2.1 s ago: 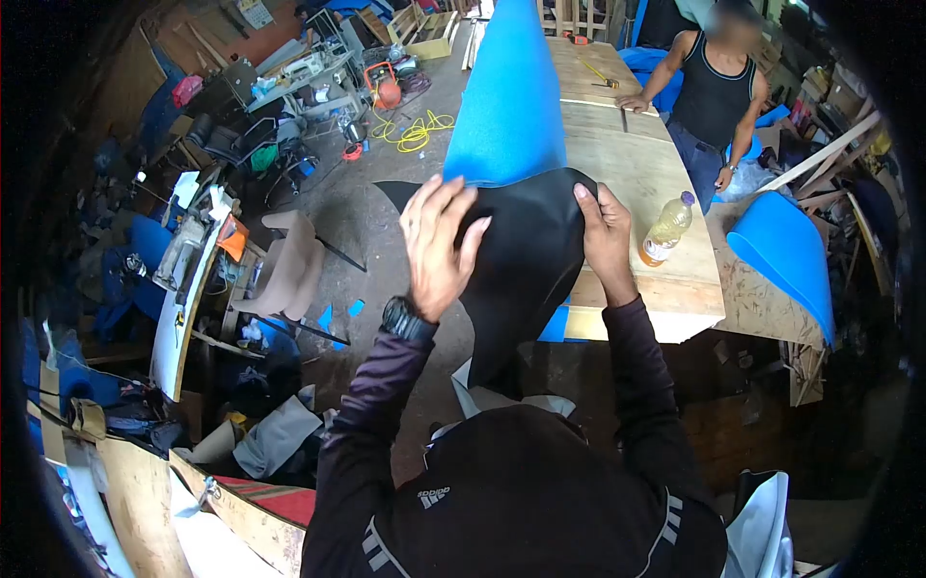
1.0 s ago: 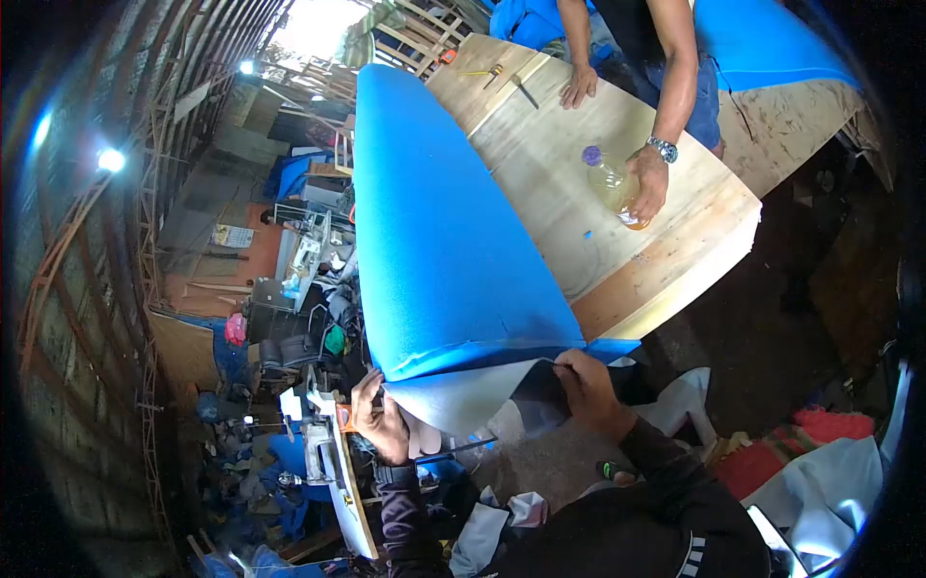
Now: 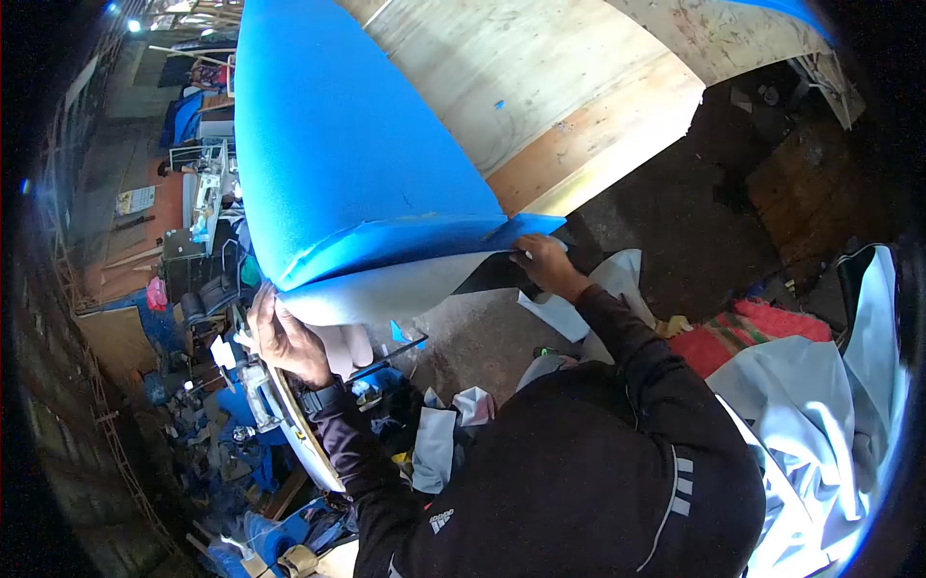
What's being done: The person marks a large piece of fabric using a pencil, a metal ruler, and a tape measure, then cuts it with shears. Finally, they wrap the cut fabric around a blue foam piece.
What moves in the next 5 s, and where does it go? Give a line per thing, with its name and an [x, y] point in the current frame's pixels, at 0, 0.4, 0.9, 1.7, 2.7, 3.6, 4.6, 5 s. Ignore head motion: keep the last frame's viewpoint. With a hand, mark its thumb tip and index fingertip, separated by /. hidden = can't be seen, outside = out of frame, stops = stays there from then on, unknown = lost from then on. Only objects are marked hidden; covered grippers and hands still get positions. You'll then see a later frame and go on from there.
black fabric piece with grey backing: [405, 286] [418, 295] [420, 295] [410, 315] [389, 344] [396, 339] [405, 333] [405, 335]
right hand: [517, 259]/[515, 249] [526, 268]/[529, 264] [523, 263]/[525, 258] [526, 303]/[524, 296] unknown

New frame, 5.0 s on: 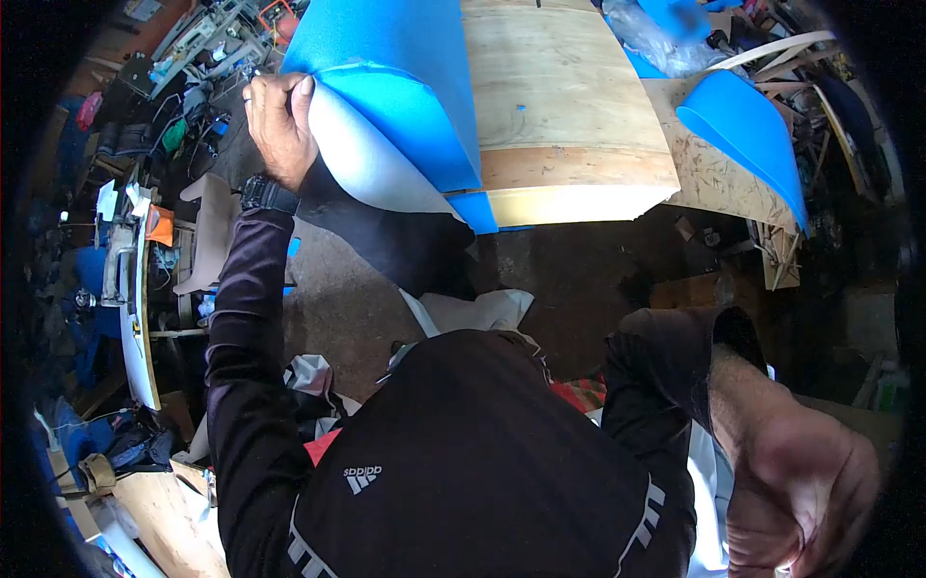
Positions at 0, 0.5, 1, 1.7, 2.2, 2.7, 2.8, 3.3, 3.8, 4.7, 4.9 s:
black fabric piece with grey backing: [380, 207] [382, 206] [381, 206] [381, 203] [381, 203] [404, 204] [412, 204] [397, 195] [393, 192] [391, 181] [390, 183]

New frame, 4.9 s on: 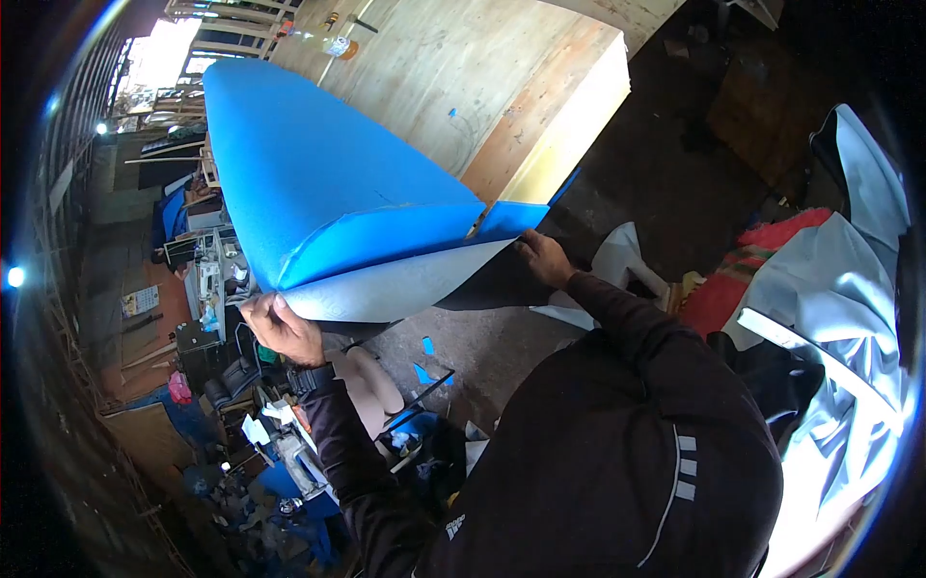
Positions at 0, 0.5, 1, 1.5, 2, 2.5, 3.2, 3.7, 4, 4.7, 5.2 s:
right hand: [517, 245]/[522, 241] [522, 247]/[526, 243] [505, 214]/[510, 209] [504, 226]/[510, 223] [511, 264]/[516, 260] [514, 262]/[518, 258] [516, 259]/[520, 255] stops

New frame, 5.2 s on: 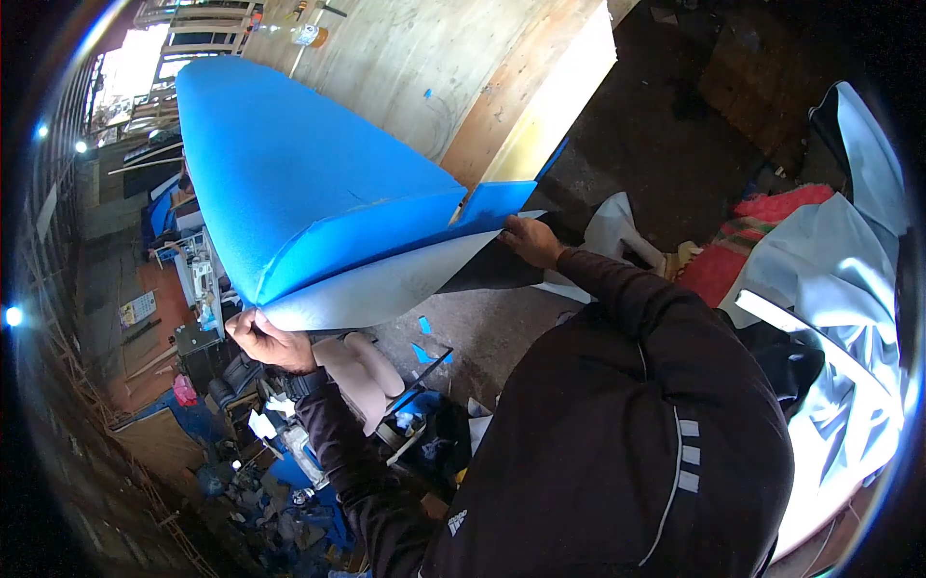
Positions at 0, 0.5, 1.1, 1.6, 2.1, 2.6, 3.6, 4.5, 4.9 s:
black fabric piece with grey backing: [402, 282] [404, 282] [458, 273] [455, 278] [451, 274] [406, 252] [409, 273] stops
left hand: [257, 310]/[253, 310] [257, 311]/[256, 313] [248, 322]/[251, 314] [240, 330]/[233, 312] [270, 321]/[246, 311] [258, 315]/[251, 312] stops
right hand: [501, 237]/[509, 233] [502, 237]/[509, 233] [518, 257]/[520, 255] [527, 261]/[528, 258] [523, 251]/[526, 249] [491, 188]/[496, 191] [509, 219]/[510, 215] stops

